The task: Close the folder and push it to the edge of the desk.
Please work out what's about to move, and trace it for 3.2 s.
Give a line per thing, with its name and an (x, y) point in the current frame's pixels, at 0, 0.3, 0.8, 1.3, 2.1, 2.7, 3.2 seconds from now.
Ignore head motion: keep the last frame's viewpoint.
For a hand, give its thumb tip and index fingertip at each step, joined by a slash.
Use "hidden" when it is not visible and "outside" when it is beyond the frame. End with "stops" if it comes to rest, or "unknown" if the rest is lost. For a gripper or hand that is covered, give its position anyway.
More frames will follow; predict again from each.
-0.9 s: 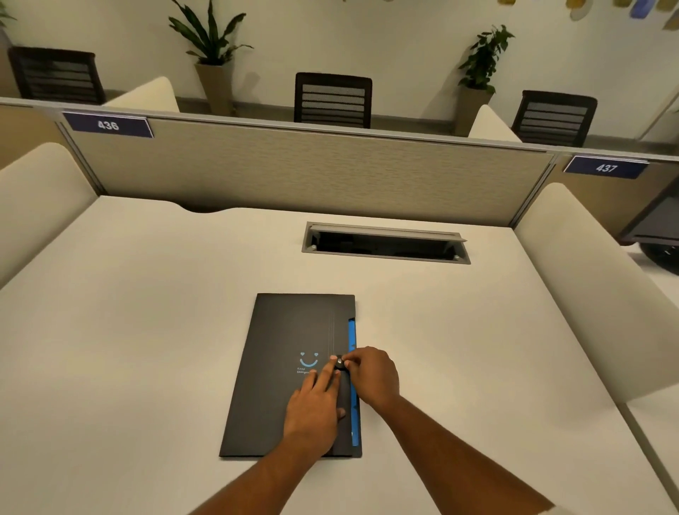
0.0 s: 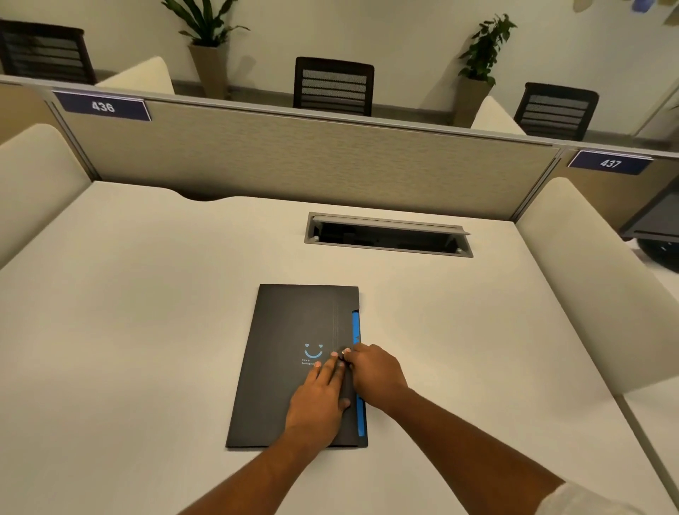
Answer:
black folder with blue smiley logo: (303, 360) (304, 360) (300, 360) (276, 346) (232, 262) (252, 235) (255, 235)
left hand: (348, 398)/(340, 357) (324, 390)/(318, 362) (269, 365)/(251, 350) (235, 343)/(219, 330) (191, 258)/(183, 249) (215, 231)/(211, 225) (225, 235)/(219, 226)
right hand: (349, 362)/(345, 352) (360, 364)/(365, 339) (366, 365)/(364, 369) (338, 348)/(327, 348) (287, 267)/(282, 268) (296, 239)/(298, 240) (295, 241)/(304, 237)

